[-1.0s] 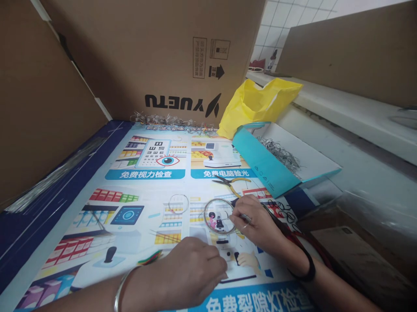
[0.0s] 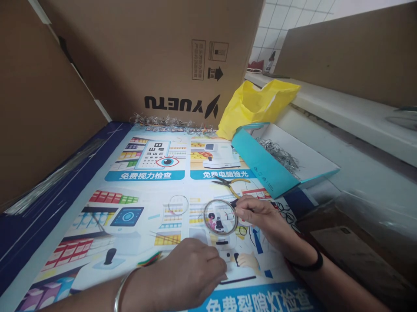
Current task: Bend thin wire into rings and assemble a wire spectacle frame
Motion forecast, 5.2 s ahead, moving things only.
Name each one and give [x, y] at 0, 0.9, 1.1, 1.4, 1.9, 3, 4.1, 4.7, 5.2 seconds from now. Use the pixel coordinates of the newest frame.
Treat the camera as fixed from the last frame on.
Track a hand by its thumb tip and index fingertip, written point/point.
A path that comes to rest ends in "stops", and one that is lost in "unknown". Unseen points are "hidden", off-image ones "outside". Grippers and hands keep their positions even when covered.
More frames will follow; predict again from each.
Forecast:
thin silver wire: [227, 222] [222, 235] [222, 237] [221, 240] [223, 234] [226, 222] [225, 223] [221, 231] [221, 233]
left hand: [221, 274]/[219, 277] [214, 242]/[219, 244] [214, 240]/[216, 244] [216, 245]/[217, 253] [215, 245]/[217, 248] [222, 273]/[220, 277] [222, 273]/[220, 278] [212, 237]/[213, 238] [211, 235]/[215, 241]
right hand: [236, 210]/[239, 219] [226, 234]/[228, 236] [227, 239]/[224, 230] [221, 247]/[221, 242] [230, 228]/[233, 234] [234, 215]/[238, 223] [229, 215]/[232, 224] [228, 226]/[234, 235] [225, 232]/[230, 239]

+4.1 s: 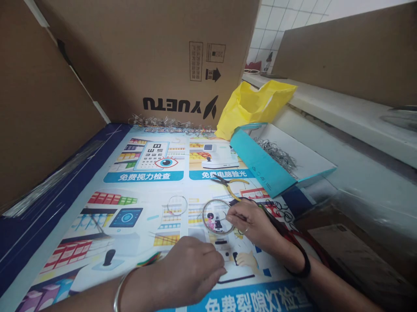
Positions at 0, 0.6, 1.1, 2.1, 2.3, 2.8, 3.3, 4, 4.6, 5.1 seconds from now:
thin silver wire: [223, 223] [220, 230] [219, 232] [219, 234] [221, 230] [222, 222] stops
left hand: [221, 272]/[219, 277] [210, 236]/[211, 238] [209, 234]/[214, 240] [210, 237]/[209, 245] [212, 239]/[210, 247] [222, 271]/[214, 275] stops
right hand: [228, 215]/[231, 224] [226, 226]/[232, 234] [224, 231]/[229, 238] [223, 235]/[224, 239] [229, 222]/[232, 229] [228, 214]/[232, 223] [225, 215]/[228, 222] stops

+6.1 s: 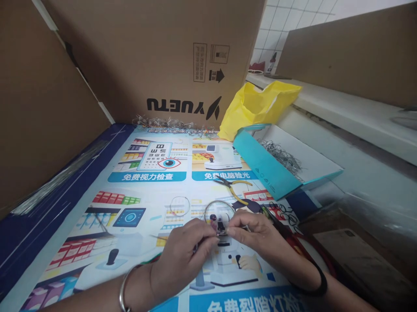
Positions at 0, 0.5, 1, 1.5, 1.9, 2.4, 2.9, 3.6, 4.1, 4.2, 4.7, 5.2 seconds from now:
thin silver wire: [222, 231] [232, 237] [230, 240] [224, 237] [223, 236] [223, 236] [223, 236] [223, 240] [221, 238] [221, 235] [224, 227] [222, 226]
left hand: [213, 239]/[217, 239] [216, 242]/[213, 255] [213, 239]/[211, 253] [208, 232]/[206, 245] [207, 234]/[206, 246] [208, 233]/[206, 244] [207, 233]/[206, 244] [209, 235]/[207, 246] [210, 237]/[207, 248] [210, 236]/[207, 247] [231, 305]/[223, 299] [229, 299]/[222, 294]
right hand: [227, 229]/[231, 238] [220, 257]/[219, 248] [223, 245]/[226, 247] [227, 240]/[229, 243] [227, 240]/[228, 243] [227, 240]/[228, 243] [227, 240]/[228, 243] [225, 246]/[226, 245] [227, 239]/[224, 245] [230, 235]/[228, 242] [231, 222]/[232, 229] [226, 219]/[227, 225]

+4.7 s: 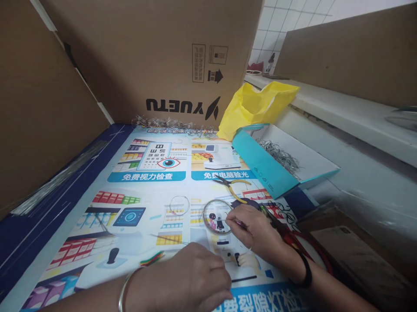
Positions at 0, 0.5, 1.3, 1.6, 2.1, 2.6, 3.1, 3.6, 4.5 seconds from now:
thin silver wire: [223, 225] [221, 224] [221, 224] [221, 224] [221, 224] [221, 224] [221, 224] [221, 224] [220, 237]
left hand: [230, 301]/[222, 296] [228, 296]/[221, 291] [229, 295]/[221, 291] [229, 295]/[221, 291] [229, 294]/[220, 290] [228, 293]/[221, 291] [228, 295]/[221, 289] [228, 294]/[220, 291] [215, 239]/[220, 240]
right hand: [230, 221]/[231, 228] [225, 218]/[226, 223] [226, 217]/[225, 222] [226, 216]/[225, 223] [226, 217]/[225, 223] [225, 217]/[226, 224] [225, 218]/[225, 224] [223, 217]/[224, 225] [222, 235]/[224, 244]

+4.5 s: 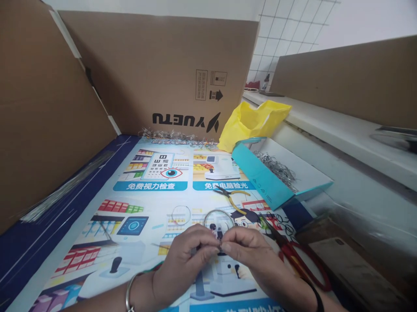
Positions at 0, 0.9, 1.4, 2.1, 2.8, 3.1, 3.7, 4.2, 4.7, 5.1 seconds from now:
thin silver wire: [220, 246] [215, 235] [214, 237] [210, 238] [196, 229] [190, 223] [187, 221] [182, 227] [186, 231] [187, 232]
yellow-handled pliers: [230, 196] [230, 196] [230, 196] [230, 196] [230, 195] [231, 189] [216, 220] [210, 233] [202, 242] [202, 244]
left hand: [216, 248]/[221, 249] [203, 219]/[204, 229] [207, 225]/[203, 237] [203, 220]/[199, 231] [192, 205]/[186, 215] [184, 200]/[183, 207] [182, 199]/[180, 211] [182, 198]/[181, 208] [190, 206]/[188, 217] [191, 207]/[188, 217]
right hand: [222, 244]/[224, 253] [231, 230]/[226, 242] [227, 236]/[218, 241] [231, 257]/[222, 261] [234, 204]/[230, 192] [236, 194]/[232, 192] [215, 226]/[212, 214] [210, 239]/[207, 224] [205, 246]/[200, 231] [205, 245]/[199, 234]

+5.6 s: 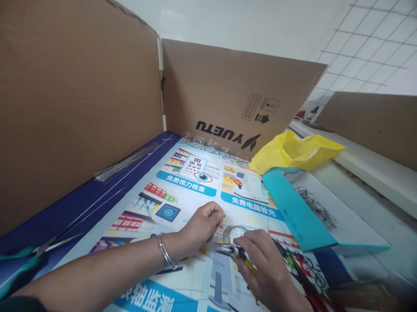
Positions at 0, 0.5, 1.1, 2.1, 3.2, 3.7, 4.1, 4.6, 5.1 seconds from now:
thin silver wire: [221, 233] [220, 232] [224, 230] [228, 231] [227, 233] [228, 240] stops
yellow-handled pliers: [240, 253] [240, 254] [255, 234] [252, 236] [251, 235] [250, 231] [251, 231] [250, 238] [250, 240]
left hand: [226, 211]/[222, 219] [224, 208]/[220, 217] [229, 211]/[224, 219] [232, 216]/[226, 223] [232, 218]/[227, 225] [233, 222]/[228, 231] [231, 216]/[227, 223] [228, 217]/[228, 226] [228, 220]/[228, 228]
right hand: [238, 255]/[234, 243] [238, 255]/[234, 245] [248, 236]/[248, 228] [244, 236]/[245, 231] [245, 236]/[246, 234] [255, 235]/[245, 219] [248, 234]/[243, 222] [245, 243]/[239, 247] [244, 243]/[240, 251]

